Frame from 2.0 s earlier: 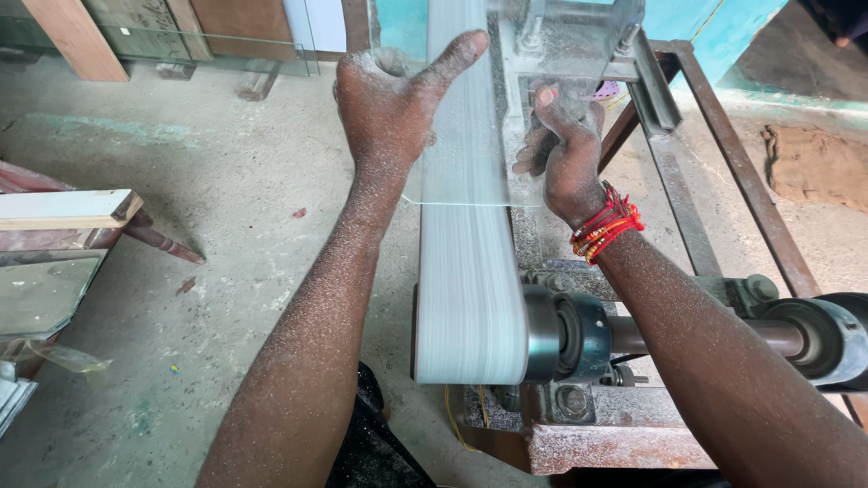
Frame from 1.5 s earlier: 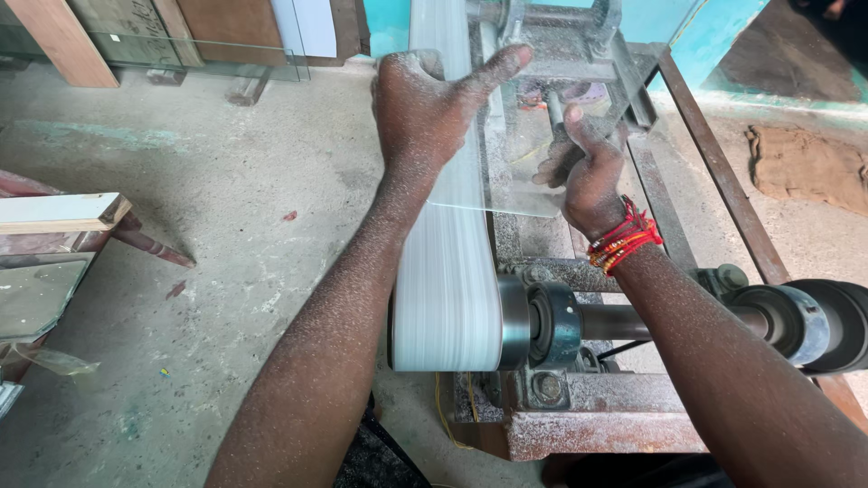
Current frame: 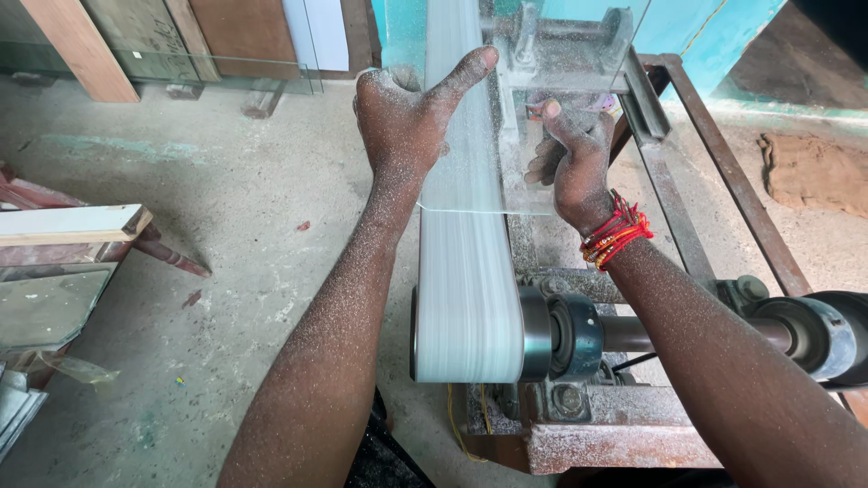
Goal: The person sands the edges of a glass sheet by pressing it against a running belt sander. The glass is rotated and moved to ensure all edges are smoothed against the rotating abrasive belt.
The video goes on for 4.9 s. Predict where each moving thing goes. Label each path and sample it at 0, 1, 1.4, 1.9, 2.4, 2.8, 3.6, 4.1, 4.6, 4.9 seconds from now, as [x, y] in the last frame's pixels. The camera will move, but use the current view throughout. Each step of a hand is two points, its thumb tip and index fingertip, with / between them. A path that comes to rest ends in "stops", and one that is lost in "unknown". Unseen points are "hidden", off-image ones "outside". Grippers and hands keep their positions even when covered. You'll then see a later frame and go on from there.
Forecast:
clear glass sheet with clipped corners: [515, 98] [466, 98] [455, 90] [439, 91] [436, 100] [440, 99] [470, 104] [478, 102] [472, 107] [447, 111]
left hand: [486, 59]/[428, 89] [436, 53]/[367, 54] [422, 39]/[398, 50] [413, 53]/[378, 70] [414, 58]/[374, 78] [422, 59]/[380, 76] [454, 68]/[405, 80] [461, 69]/[417, 86] [454, 73]/[412, 89] [427, 78]/[393, 87]
right hand: [554, 101]/[545, 113] [510, 90]/[511, 119] [502, 58]/[510, 98] [470, 45]/[477, 68] [471, 55]/[481, 82] [481, 62]/[487, 91] [512, 67]/[522, 103] [520, 65]/[528, 92] [513, 71]/[525, 103] [486, 72]/[501, 106]

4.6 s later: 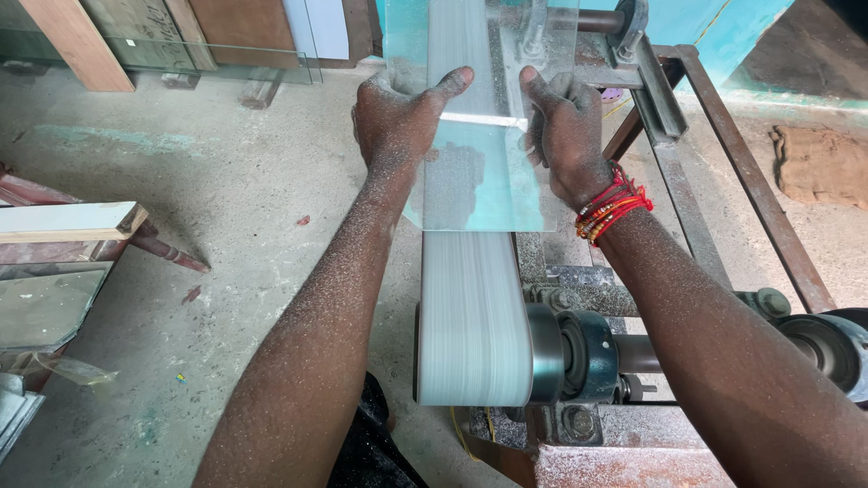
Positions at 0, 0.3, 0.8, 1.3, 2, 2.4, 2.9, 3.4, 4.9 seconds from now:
clear glass sheet with clipped corners: [483, 113] [457, 117] [430, 98] [445, 93] [515, 108] [501, 117] [431, 132] [473, 133] [442, 104]
left hand: [465, 76]/[419, 93] [435, 82]/[398, 91] [406, 67]/[371, 77] [424, 58]/[383, 77] [498, 71]/[441, 87] [483, 78]/[431, 94] [393, 97]/[362, 103] [456, 102]/[403, 117] [417, 61]/[374, 59]
right hand: [528, 74]/[540, 108] [499, 76]/[515, 112] [474, 64]/[476, 84] [497, 57]/[499, 78] [573, 71]/[568, 95] [553, 78]/[548, 107] [471, 96]/[479, 123] [518, 103]/[525, 125] [497, 67]/[508, 96]

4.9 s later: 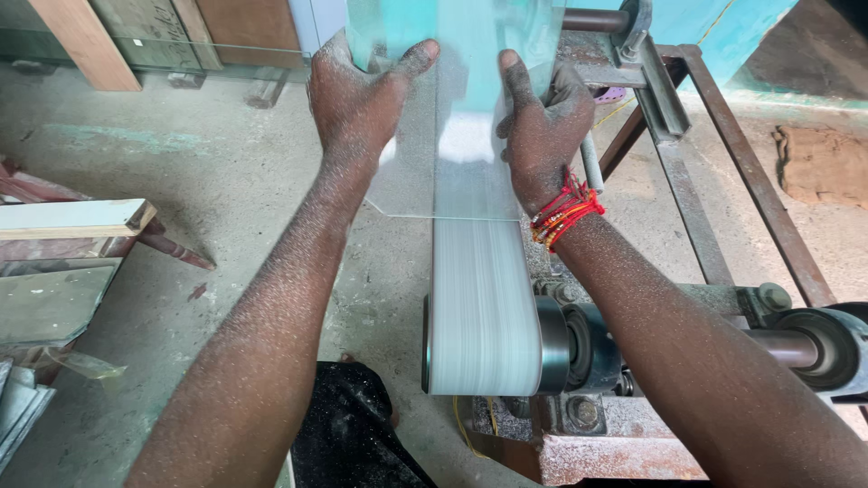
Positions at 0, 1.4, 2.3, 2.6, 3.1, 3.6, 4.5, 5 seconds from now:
clear glass sheet with clipped corners: [453, 95] [461, 70] [459, 58] [458, 62] [462, 72] [460, 84] [455, 83] [456, 55]
left hand: [429, 52]/[386, 50] [433, 63]/[424, 64] [430, 47]/[428, 60] [430, 43]/[420, 60] [434, 54]/[420, 63] [436, 67]/[426, 84] [426, 66]/[419, 85] [413, 43]/[411, 53]
right hand: [508, 58]/[519, 87] [506, 13]/[539, 22] [522, 18]/[561, 13] [529, 20]/[564, 11] [509, 20]/[551, 18] [495, 27]/[544, 59] [488, 27]/[535, 39] [528, 22]/[567, 13]

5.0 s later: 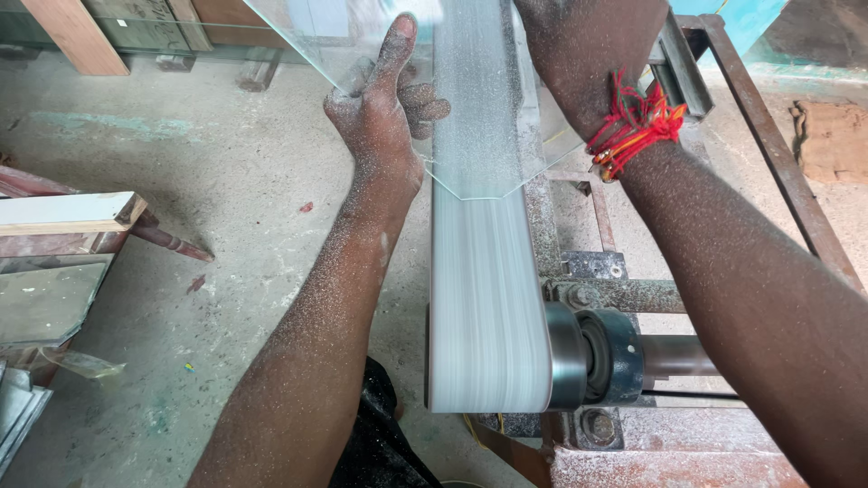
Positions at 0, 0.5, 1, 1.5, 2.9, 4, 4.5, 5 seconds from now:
clear glass sheet with clipped corners: [450, 47] [452, 49] [448, 82] [443, 93] [398, 115] [351, 113] [356, 115] [366, 113]
left hand: [403, 36]/[402, 47] [409, 41]/[411, 44] [417, 64]/[415, 92] [423, 86]/[413, 114] [213, 32]/[220, 64] [239, 47]/[202, 76] [245, 47]/[209, 80] [253, 53]/[220, 87]
right hand: [527, 11]/outside [537, 11]/outside [485, 19]/[543, 39] [483, 24]/[533, 79] [573, 28]/[567, 86] [499, 32]/[504, 70] [503, 37]/[503, 72] [516, 32]/[521, 73]

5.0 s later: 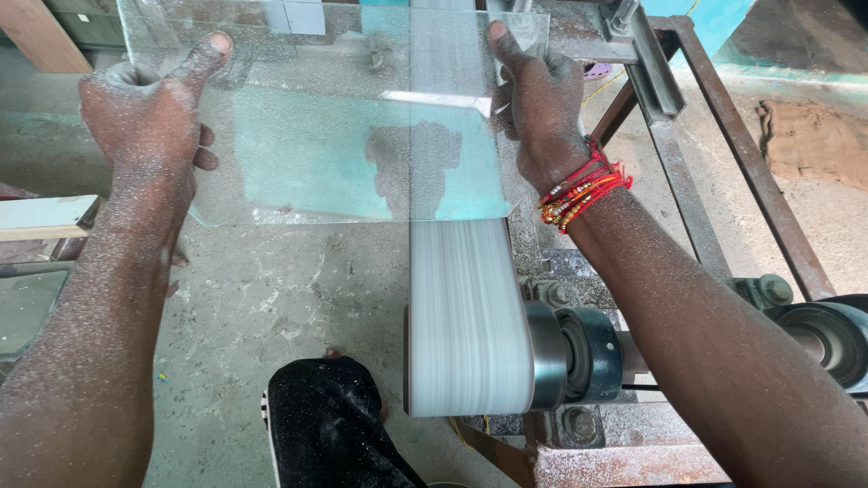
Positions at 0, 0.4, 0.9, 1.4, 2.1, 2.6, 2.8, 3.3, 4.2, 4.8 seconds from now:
clear glass sheet with clipped corners: [342, 114] [362, 117] [403, 127] [423, 126] [464, 126] [502, 126] [521, 125] [554, 123] [543, 120] [492, 127]
left hand: [217, 49]/[181, 85] [240, 53]/[204, 94] [283, 69]/[249, 108] [296, 73]/[272, 111] [340, 67]/[311, 105] [380, 69]/[351, 113] [395, 70]/[369, 112] [436, 70]/[407, 110] [423, 71]/[396, 112] [363, 78]/[337, 121]
right hand: [498, 30]/[503, 72] [516, 32]/[522, 76] [545, 41]/[547, 73] [559, 42]/[567, 77] [604, 51]/[599, 65] [644, 44]/[636, 57] [660, 43]/[651, 50] [696, 39]/[692, 86] [690, 37]/[680, 72] [637, 40]/[633, 60]

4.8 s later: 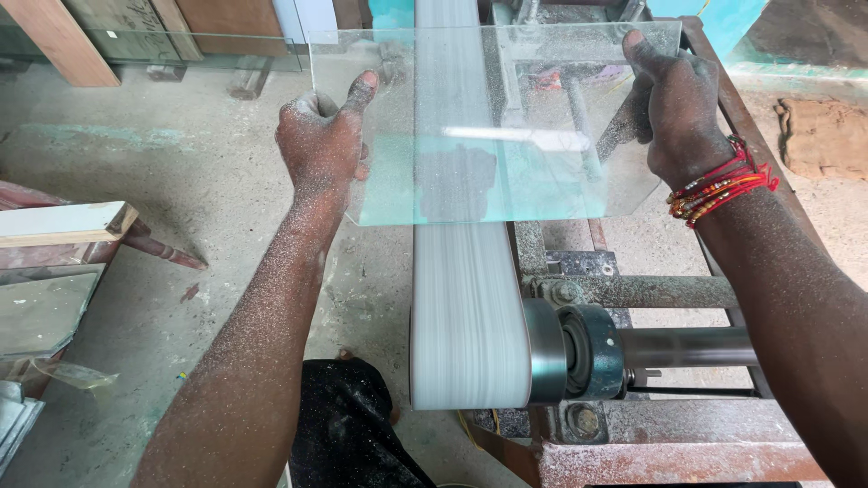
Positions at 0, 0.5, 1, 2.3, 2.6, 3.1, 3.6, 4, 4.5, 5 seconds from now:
clear glass sheet with clipped corners: [494, 126] [440, 128] [376, 138] [443, 149] [515, 151] [567, 136] [538, 120] [477, 121] [379, 135] [342, 137]
left hand: [367, 81]/[343, 123] [314, 81]/[297, 118] [246, 94]/[232, 128] [323, 101]/[310, 127] [397, 100]/[380, 132] [450, 81]/[426, 120] [410, 62]/[384, 94] [333, 75]/[317, 105] [233, 91]/[223, 132] [182, 87]/[164, 140]
right hand: [636, 37]/[634, 56] [587, 48]/[589, 78] [522, 47]/[540, 89] [569, 84]/[562, 100] [642, 84]/[643, 107] [721, 65]/[717, 108] [720, 43]/[698, 86] [650, 33]/[638, 63] [548, 42]/[548, 85] [512, 44]/[518, 95]

